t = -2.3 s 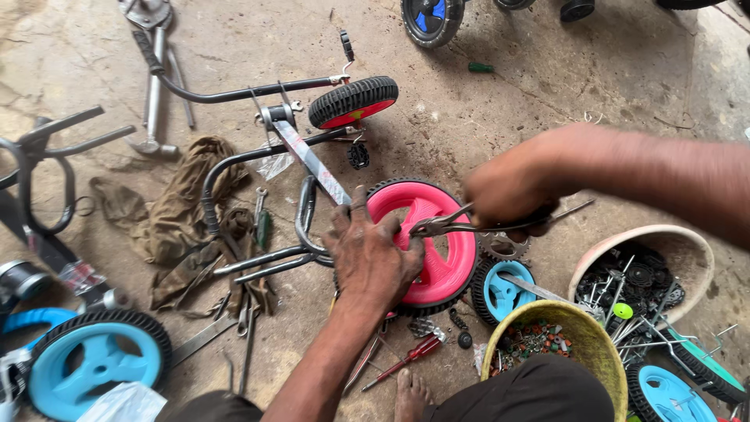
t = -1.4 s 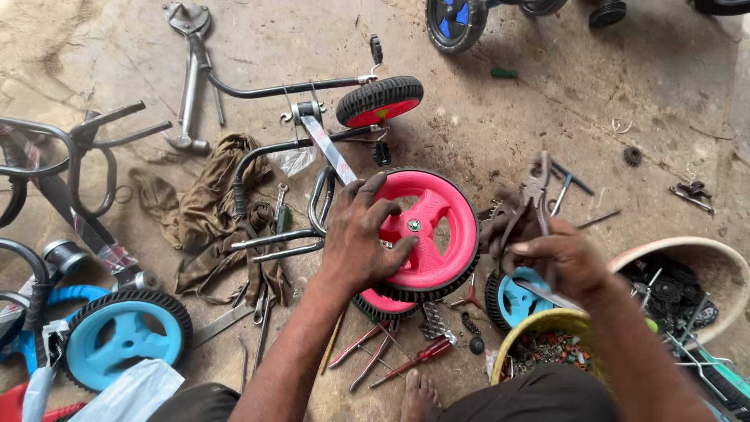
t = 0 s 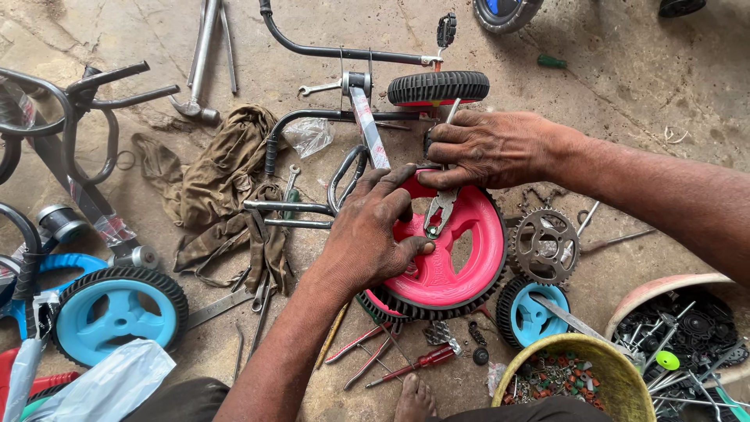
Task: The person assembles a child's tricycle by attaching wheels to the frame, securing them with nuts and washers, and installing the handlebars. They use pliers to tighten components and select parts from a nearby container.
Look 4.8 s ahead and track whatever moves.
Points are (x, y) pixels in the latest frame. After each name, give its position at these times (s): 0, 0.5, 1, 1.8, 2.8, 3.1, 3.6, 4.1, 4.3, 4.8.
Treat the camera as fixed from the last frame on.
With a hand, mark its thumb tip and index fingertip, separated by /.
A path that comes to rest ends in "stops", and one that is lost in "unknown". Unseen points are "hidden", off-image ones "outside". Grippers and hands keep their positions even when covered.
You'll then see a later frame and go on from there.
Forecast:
black tricycle with pink wheels: (375, 152) (372, 154) (366, 154) (377, 139) (381, 141) (360, 140) (414, 169) (424, 206) (404, 186) (393, 201)
metal pliers: (444, 199) (452, 199) (442, 206) (502, 266) (553, 274) (569, 277) (629, 334) (536, 307) (491, 320) outside
left hand: (425, 253)/(400, 224) (420, 248)/(401, 217) (423, 248)/(403, 215) (350, 192)/(339, 184) (311, 162)/(325, 152) (327, 149)/(302, 139) (420, 228)/(407, 218) (374, 225)/(343, 185) (366, 192)/(336, 148) (371, 187)/(362, 212)
right hand: (458, 173)/(420, 177) (482, 200)/(443, 167) (480, 198)/(430, 179) (469, 262)/(471, 252) (412, 246)/(412, 225) (501, 234)/(506, 227) (511, 245)/(515, 232) (469, 267)/(486, 252) (458, 280)/(469, 261) (417, 306)/(455, 252)

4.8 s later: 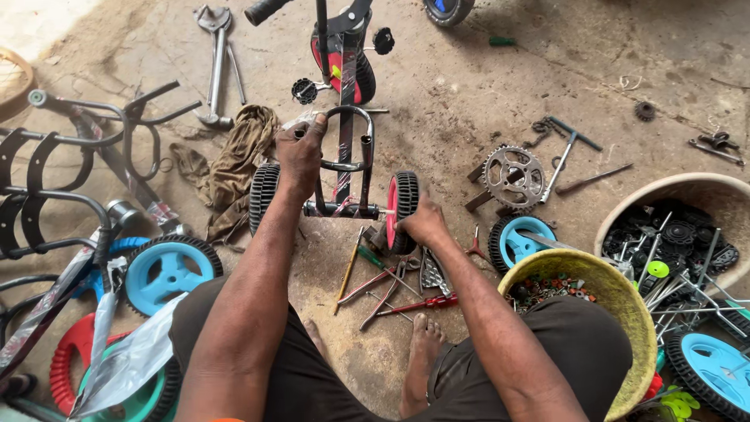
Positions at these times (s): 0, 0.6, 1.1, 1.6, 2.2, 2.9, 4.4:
black tricycle with pink wheels: (346, 129) (350, 141) (338, 149) (355, 150) hidden hidden (337, 54)
left hand: (323, 117)/(323, 141) (366, 162)/(364, 171) (328, 202)/(315, 180) (312, 118)/(310, 104) (638, 226)/(653, 221) outside outside
right hand: (399, 228)/(424, 179) (424, 209)/(435, 195) (396, 184)/(395, 167) (426, 138)/(418, 115) (738, 270)/outside (663, 369)/(666, 361) (473, 48)/(468, 47)

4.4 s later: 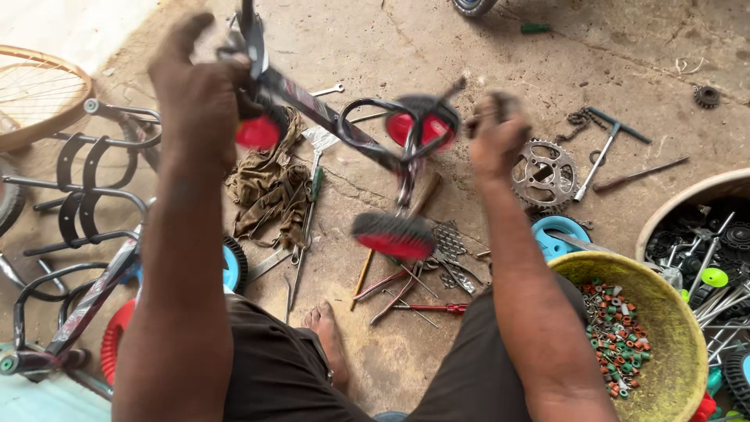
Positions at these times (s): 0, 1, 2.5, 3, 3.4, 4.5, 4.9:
black tricycle with pink wheels: (334, 123) (369, 198) (312, 214) (299, 208) (315, 195) (372, 182) (363, 165)
left hand: (232, 70)/(212, 31) (282, 173)/(255, 205) (274, 194)/(291, 205) (271, 191)/(281, 204) (317, 211)/(319, 227) (361, 176)/(364, 185) (341, 147)/(342, 160)
right hand: (483, 99)/(479, 99) (404, 244)/(407, 201) (434, 136)/(405, 144) (403, 134)/(387, 148) (372, 188)/(367, 187) (417, 200)/(417, 191) (397, 178)/(406, 173)

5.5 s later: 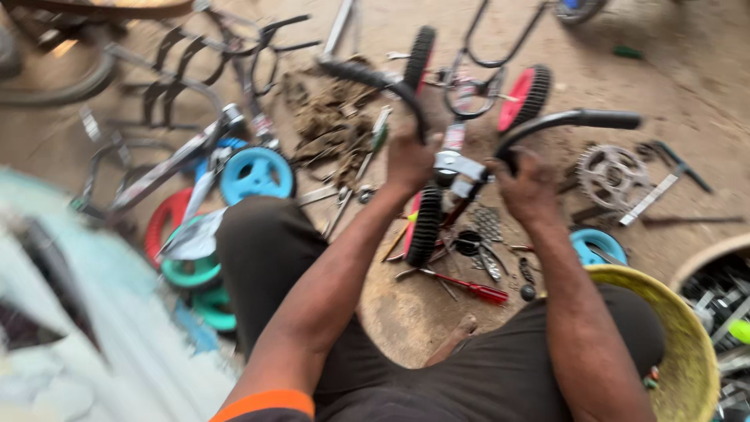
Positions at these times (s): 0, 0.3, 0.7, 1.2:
black tricycle with pink wheels: (455, 141) (435, 134) (449, 128) hidden
left hand: (442, 135)/(431, 143) (423, 162)/(419, 158) (536, 175)/(552, 160) outside
right hand: (487, 162)/(500, 159) (499, 157)/(506, 159) (604, 144)/(608, 137) outside

